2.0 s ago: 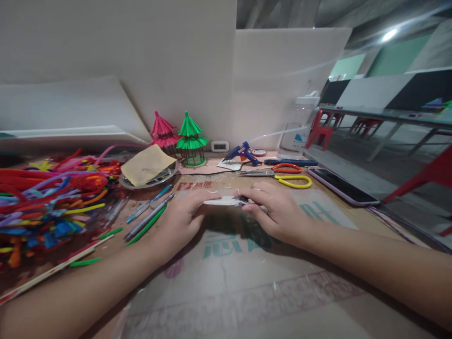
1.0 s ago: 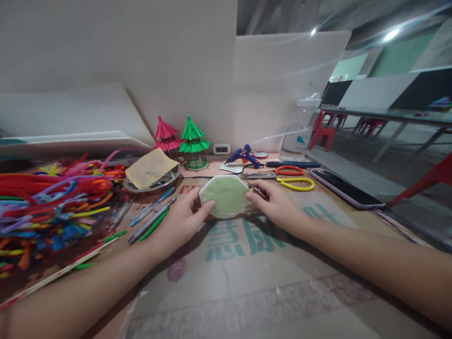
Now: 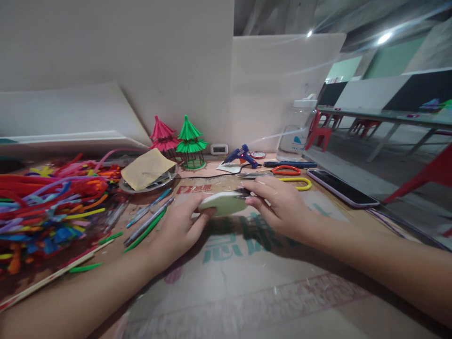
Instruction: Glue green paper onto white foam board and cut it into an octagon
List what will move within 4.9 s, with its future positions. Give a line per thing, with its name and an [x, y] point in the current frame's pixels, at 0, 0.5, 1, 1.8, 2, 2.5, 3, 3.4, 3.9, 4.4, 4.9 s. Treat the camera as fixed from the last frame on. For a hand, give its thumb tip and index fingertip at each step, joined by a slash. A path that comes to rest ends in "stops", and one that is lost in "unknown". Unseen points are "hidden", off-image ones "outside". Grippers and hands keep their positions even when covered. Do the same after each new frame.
green and white foam octagon: [222, 203] [223, 204] [224, 204] [223, 206] [223, 205] [221, 207] [223, 207] [226, 205] [221, 202] [217, 201] [208, 192]
small pink thread snips: [245, 192] [245, 193] [244, 196] [243, 197] [243, 197] [238, 201] [239, 200] [248, 196] [255, 196] [252, 197] [328, 237]
left hand: [210, 210]/[214, 204] [210, 210]/[215, 203] [209, 210]/[215, 204] [210, 213]/[216, 207] [209, 212]/[217, 205] [209, 215]/[219, 207] [209, 216]/[219, 211] [208, 215]/[215, 212] [214, 207]/[215, 198] [209, 201]/[211, 199] [205, 188]/[204, 186]
right hand: [246, 199]/[239, 190] [247, 199]/[240, 190] [249, 199]/[241, 195] [247, 202]/[239, 196] [246, 201]/[239, 195] [242, 206]/[235, 197] [243, 206]/[234, 197] [248, 200]/[237, 190] [239, 198]/[242, 202] [238, 198]/[236, 201] [309, 234]/[328, 268]

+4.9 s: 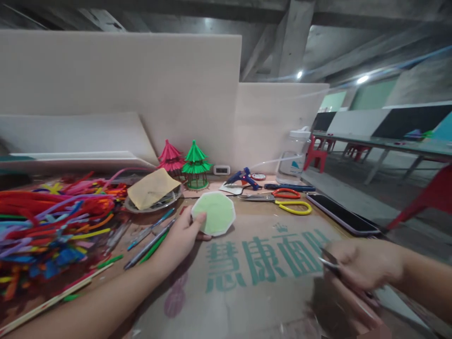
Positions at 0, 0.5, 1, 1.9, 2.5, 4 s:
green and white foam octagon: [213, 214] [213, 212] [200, 202] stops
small pink thread snips: [333, 266] [286, 237] [261, 231] hidden hidden hidden
yellow-handled scissors: [285, 205] [285, 205] [285, 205] [276, 201] [280, 205] [292, 205]
left hand: [211, 209]/[209, 207] [212, 210]/[209, 206] [199, 202]/[196, 196] [190, 205]/[192, 196] [195, 204]/[195, 198] [195, 204]/[195, 198]
right hand: [314, 263]/[337, 302] [281, 232]/[297, 247] [272, 230]/[273, 236] [264, 185]/[257, 192] [266, 193]/[259, 204] [246, 197]/[242, 194]

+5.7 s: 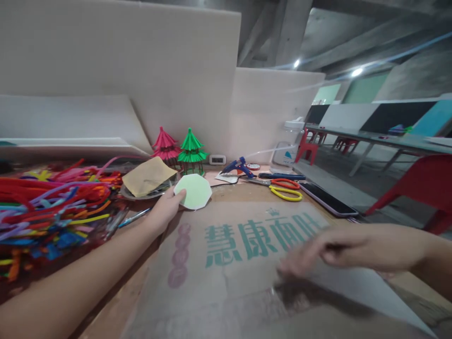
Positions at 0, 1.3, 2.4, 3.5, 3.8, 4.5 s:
green and white foam octagon: [193, 191] [220, 210] [217, 215] [219, 206] [221, 207] [220, 211]
small pink thread snips: hidden [254, 200] [250, 204] [250, 195] [243, 203] [240, 210]
left hand: [189, 190]/[192, 187] [215, 216]/[213, 201] [211, 217]/[209, 200] [208, 211]/[211, 204] [207, 214]/[214, 207] [203, 218]/[217, 209]
right hand: [320, 276]/[302, 288] [235, 204]/[232, 200] [236, 207]/[234, 203] [250, 199]/[240, 189] [245, 206]/[233, 200] [245, 211]/[232, 206]

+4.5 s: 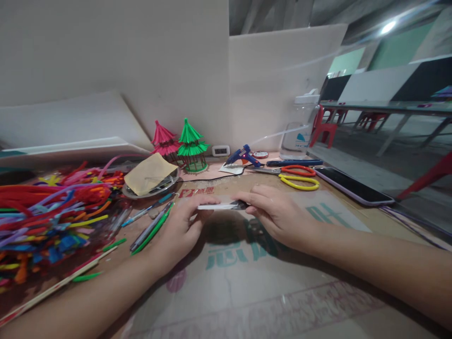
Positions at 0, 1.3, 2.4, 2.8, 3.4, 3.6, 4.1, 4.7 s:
green and white foam octagon: [219, 206] [220, 209] [222, 212] [221, 201] [221, 203] [223, 204] [221, 236] [231, 238]
small pink thread snips: [241, 204] [240, 207] [240, 211] [250, 188] [253, 187] [254, 188] [252, 181] [260, 196]
left hand: [203, 215]/[217, 204] [205, 216]/[219, 206] [209, 217]/[223, 208] [209, 210]/[213, 200] [220, 213]/[218, 209] [221, 214]/[219, 208] [219, 208]/[221, 203] [242, 267]/[243, 233]
right hand: [246, 206]/[232, 200] [246, 208]/[232, 204] [245, 214]/[231, 205] [251, 195]/[241, 188] [249, 195]/[242, 192] [250, 193]/[243, 188] [250, 184]/[245, 188] [246, 223]/[243, 218]

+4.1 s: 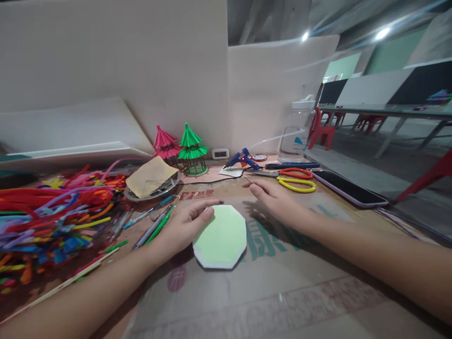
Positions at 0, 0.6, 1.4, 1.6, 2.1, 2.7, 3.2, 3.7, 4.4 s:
green and white foam octagon: [220, 236] [230, 238] [225, 233] stops
small pink thread snips: [250, 183] [261, 194] stops
left hand: [218, 209]/[221, 205] [240, 266]/[241, 234] [232, 240]/[237, 239] [237, 249]/[237, 236] [237, 247]/[236, 236] [232, 245]/[232, 238] stops
right hand: [248, 187]/[243, 190] [244, 224]/[242, 219] [238, 247]/[237, 241] [238, 245]/[238, 240] stops

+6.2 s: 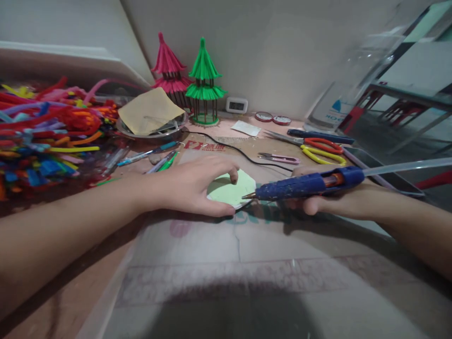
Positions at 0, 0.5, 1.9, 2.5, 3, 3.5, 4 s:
blue hot glue gun: [311, 186] [310, 189] [309, 191] [312, 189] [315, 184] [289, 86] [262, 113]
right hand: [301, 212]/[297, 202] [290, 211]/[297, 206] [288, 213]/[281, 202] [290, 212]/[289, 204] [299, 206]/[306, 200] [277, 104]/[284, 107] [265, 122]/[268, 121]

